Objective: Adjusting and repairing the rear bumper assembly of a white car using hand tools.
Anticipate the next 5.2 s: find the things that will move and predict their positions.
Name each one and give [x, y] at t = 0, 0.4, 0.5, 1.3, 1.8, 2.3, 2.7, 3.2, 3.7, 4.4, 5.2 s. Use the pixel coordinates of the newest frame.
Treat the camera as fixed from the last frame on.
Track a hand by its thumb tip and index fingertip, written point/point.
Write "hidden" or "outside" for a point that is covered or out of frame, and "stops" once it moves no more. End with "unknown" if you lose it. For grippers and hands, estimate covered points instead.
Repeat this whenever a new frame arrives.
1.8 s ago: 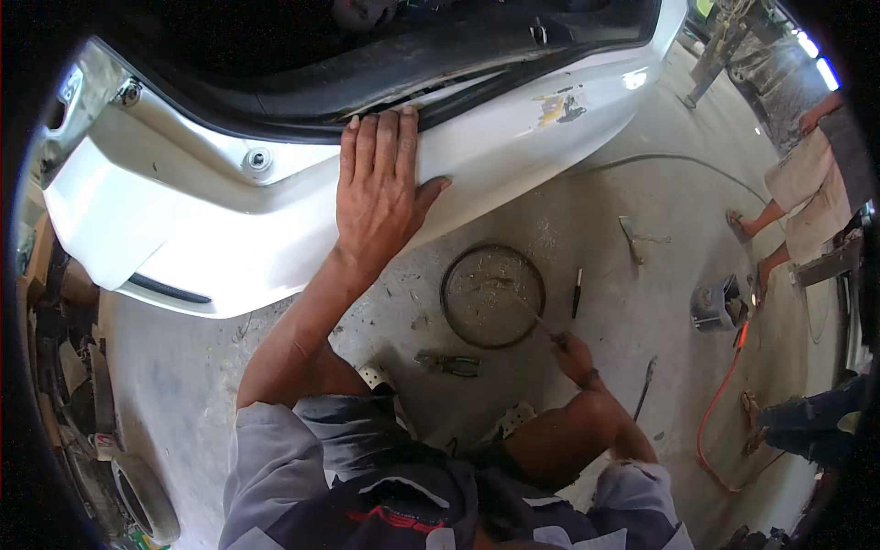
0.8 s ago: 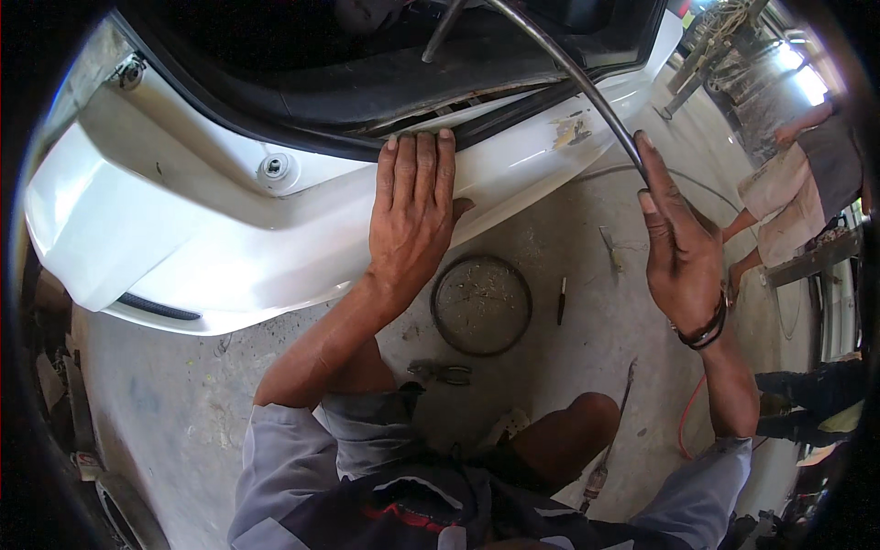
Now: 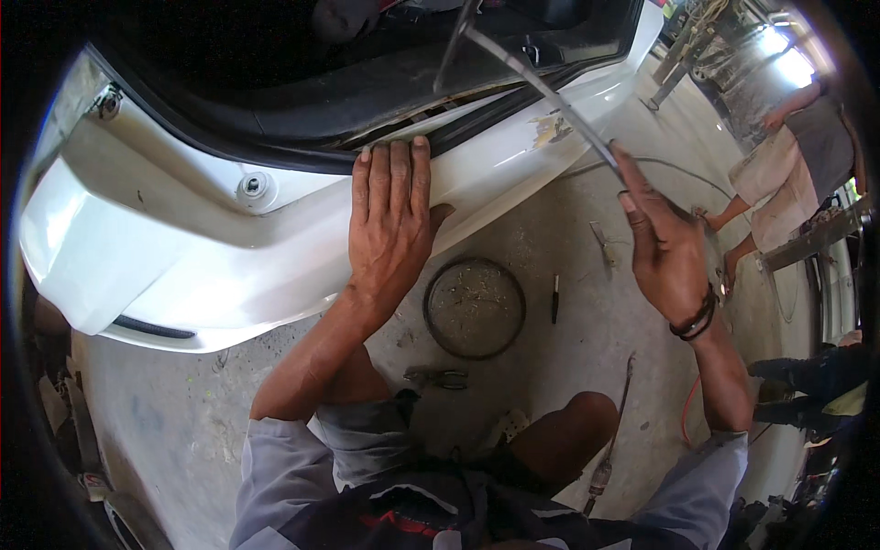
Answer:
metal T-handle socket wrench: [550, 94] [568, 78] [546, 99] [561, 102] [574, 108] [588, 98] [607, 94] [606, 90] [596, 107] [613, 99] [650, 98]
black rubber trunk seal: [344, 164] [344, 163] [343, 163] [340, 163] [337, 162] [336, 163] [335, 153] [358, 144] [359, 143] stops
right hand: [633, 202]/[617, 152] [631, 201]/[617, 155] [632, 201]/[619, 157] [632, 201]/[621, 162] [637, 197]/[631, 153] [642, 192]/[637, 152] [651, 184]/[646, 149] [649, 186]/[647, 145] [647, 185]/[651, 139] [654, 179]/[649, 143] [655, 173]/[660, 132]

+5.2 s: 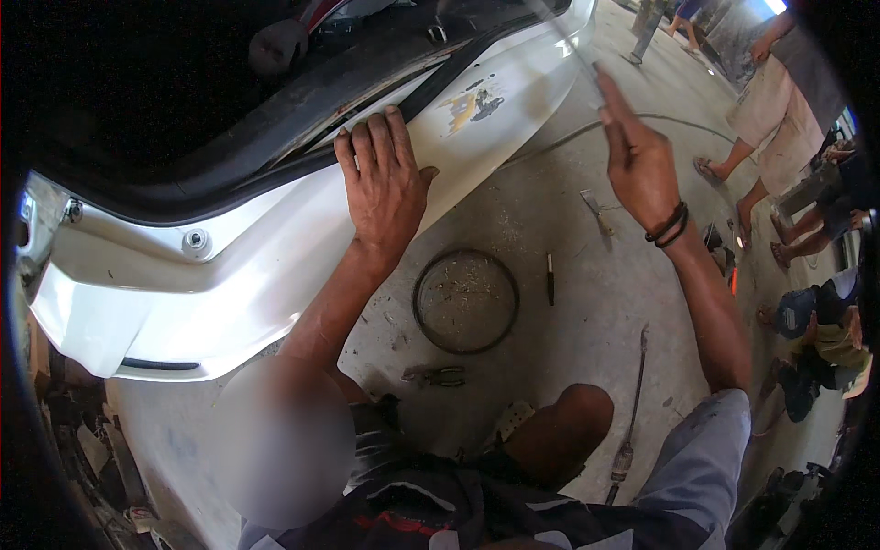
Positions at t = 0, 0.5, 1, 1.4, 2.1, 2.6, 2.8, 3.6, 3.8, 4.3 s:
metal T-handle socket wrench: [567, 39] [575, 28] [521, 48] [529, 33] [468, 48] [478, 49] [458, 58] [366, 75] [384, 66] [353, 53]
black rubber trunk seal: [286, 172] [286, 166] [284, 169] [283, 168] [282, 170] [282, 168] [284, 167] [280, 178] [276, 183] [274, 186]
left hand: [432, 171]/[394, 110] [455, 149]/[425, 87] [440, 134]/[428, 92] [454, 146]/[428, 90] [440, 135]/[429, 92] [444, 139]/[428, 91] [449, 142]/[427, 89] [416, 175]/[406, 112] [399, 188]/[392, 123] [387, 196]/[348, 130]
right hand: [600, 124]/[588, 74] [617, 107]/[612, 63] [601, 121]/[586, 79] [594, 128]/[585, 69] [579, 134]/[566, 84] [584, 137]/[572, 86] [575, 139]/[557, 92] [556, 145]/[529, 89] [545, 164]/[517, 116] [542, 151]/[509, 94]

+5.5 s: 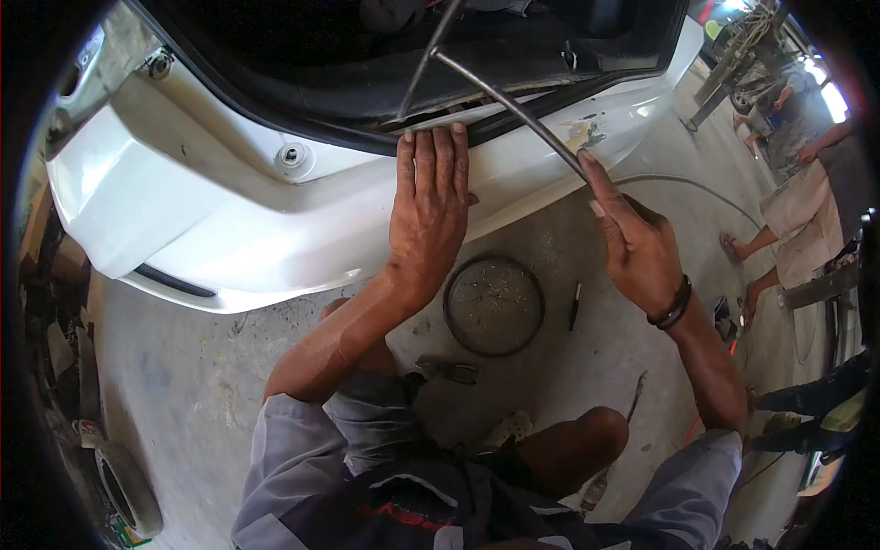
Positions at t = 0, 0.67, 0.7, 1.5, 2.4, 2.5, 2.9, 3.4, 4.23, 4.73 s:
metal T-handle socket wrench: [520, 110] [625, 325] [611, 341] [536, 400] stops
black rubber trunk seal: [377, 144] [388, 124] [389, 122] [379, 121] [419, 103] stops
left hand: [473, 201]/[457, 127] [380, 138]/[392, 103] [376, 137]/[384, 105] [352, 126]/[360, 110] [473, 110]/[454, 32] [490, 105]/[461, 37] [536, 97]/[500, 49] [595, 86]/[544, 43] [619, 91]/[601, 36] [425, 65]/[395, 15]
right hand: [609, 207]/[594, 147] [620, 364]/[628, 350] [605, 382]/[612, 369] [558, 440]/[558, 434] [593, 125]/[600, 102] [576, 96]/[584, 76] [589, 70]/[589, 58] [762, 189]/[756, 179] [787, 211]/[788, 200] [803, 230]/[792, 219]

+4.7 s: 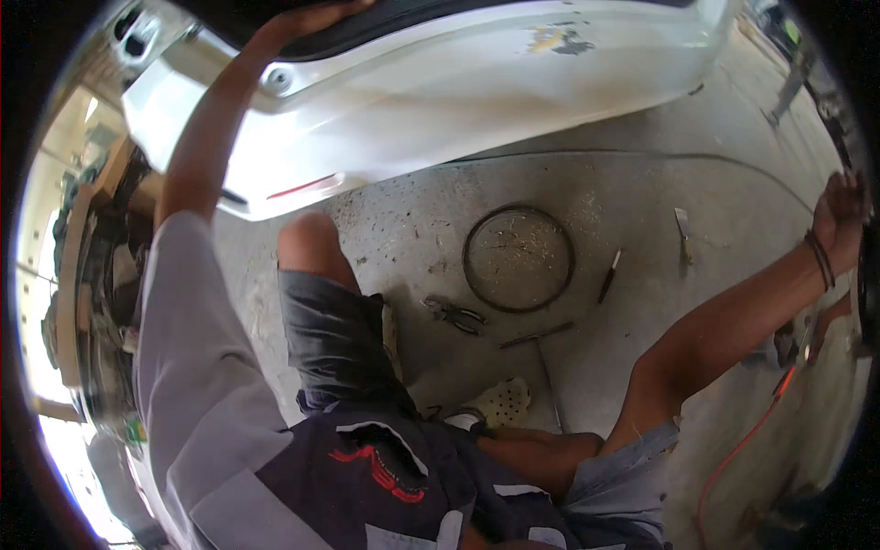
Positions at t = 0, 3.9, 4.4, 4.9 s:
left hand: [377, 2]/outside [350, 65]/[360, 4] [381, 55]/outside [456, 28]/outside

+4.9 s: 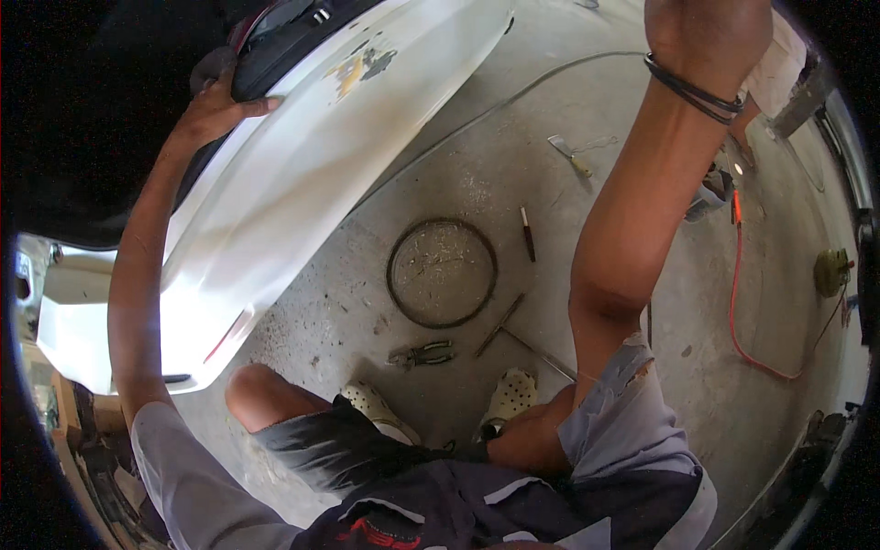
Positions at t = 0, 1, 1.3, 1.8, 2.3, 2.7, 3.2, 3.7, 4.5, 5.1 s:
left hand: [267, 110]/[227, 63] [270, 104]/[229, 60] [269, 104]/[231, 59] [287, 89]/[257, 42] [295, 54]/[263, 43] [287, 46]/[257, 43] [279, 45]/[247, 45] [270, 25]/[251, 44] [279, 101]/[267, 65] [273, 90]/[272, 78]

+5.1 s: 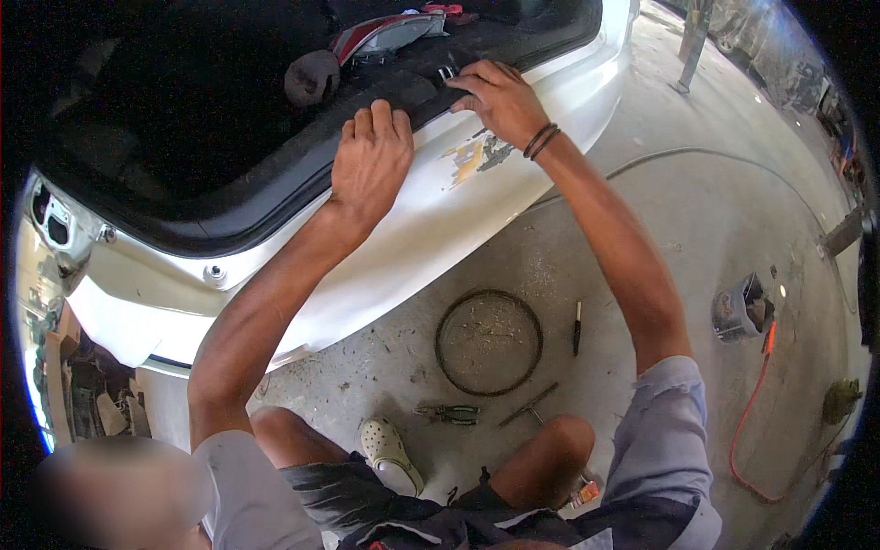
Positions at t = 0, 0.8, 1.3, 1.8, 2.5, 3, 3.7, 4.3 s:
left hand: [383, 140]/[385, 128] [401, 130]/[395, 101] [405, 124]/[397, 106] [423, 113]/[409, 90] [390, 135]/[375, 115] [409, 124]/[389, 95] [422, 107]/[412, 87] [428, 124]/[413, 105]

